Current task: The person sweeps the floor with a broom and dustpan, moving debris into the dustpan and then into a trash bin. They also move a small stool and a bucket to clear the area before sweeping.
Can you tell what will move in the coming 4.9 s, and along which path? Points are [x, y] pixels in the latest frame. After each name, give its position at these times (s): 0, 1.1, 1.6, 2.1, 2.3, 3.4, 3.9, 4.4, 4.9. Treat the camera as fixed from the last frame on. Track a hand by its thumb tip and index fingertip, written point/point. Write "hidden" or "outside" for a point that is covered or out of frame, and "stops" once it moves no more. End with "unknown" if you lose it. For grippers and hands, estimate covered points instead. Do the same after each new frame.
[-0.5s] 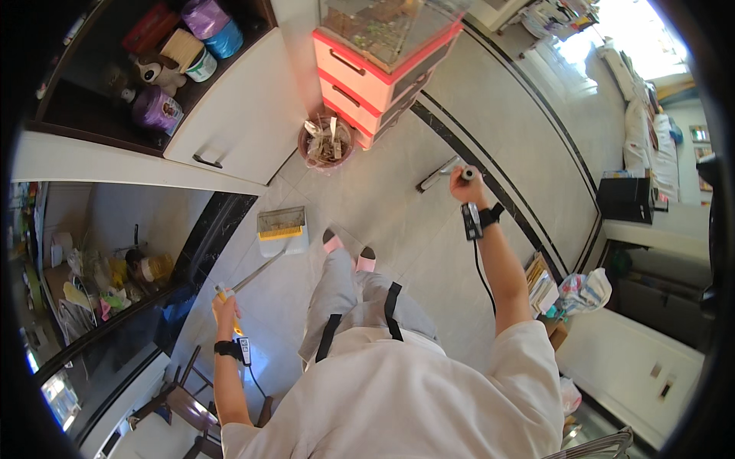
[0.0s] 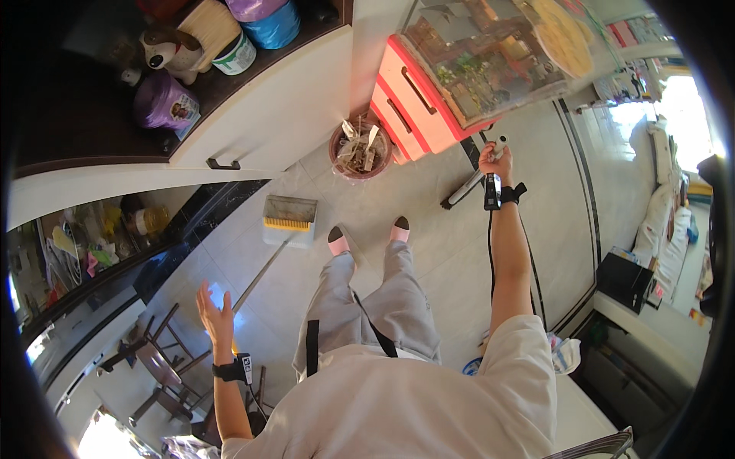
grey broom with long metal handle: [472, 182] [470, 176] [470, 176] [470, 176] [470, 176] [470, 176] [470, 176] [473, 180] [416, 197]
left hand: [228, 295]/[207, 282] [334, 172]/[328, 164] [362, 153]/[361, 149] [363, 159]/[361, 153] [363, 160]/[360, 156] [385, 196]/[401, 183] [470, 134]/[476, 133] [457, 143]/[459, 141] [380, 165]/[386, 161]
right hand: [505, 144]/[495, 143] [419, 182]/[413, 177] [377, 211]/[375, 207] [374, 220]/[377, 214] [372, 225]/[376, 220] [411, 226]/[411, 222] [552, 299]/[562, 297] [623, 443]/[633, 452] [583, 363]/[602, 361]

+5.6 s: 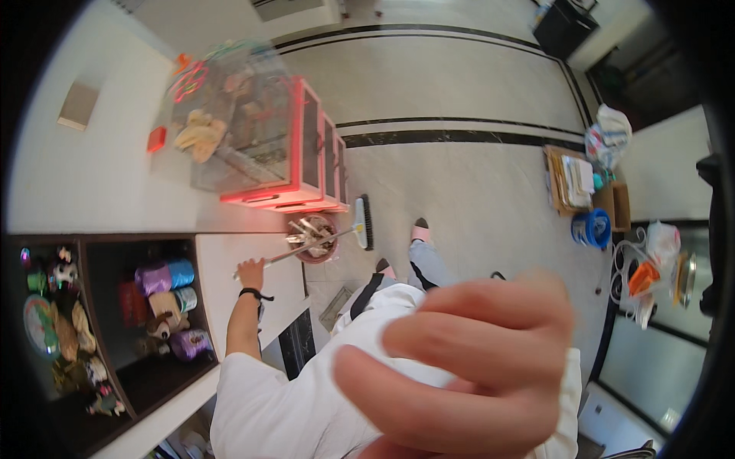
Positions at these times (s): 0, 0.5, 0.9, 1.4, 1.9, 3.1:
grey broom with long metal handle: [319, 242] [328, 239] [358, 224] hidden hidden hidden
left hand: [258, 266]/[261, 260] [260, 269]/[260, 257] [299, 253]/[297, 245] [332, 210]/[330, 211] [345, 143]/[342, 145] [382, 31]/[368, 35]
right hand: [316, 432]/[277, 421] [482, 236]/[483, 237] [512, 292]/[510, 296] [516, 188]/[514, 193] [532, 132]/[535, 134] [483, 20]/[488, 20]

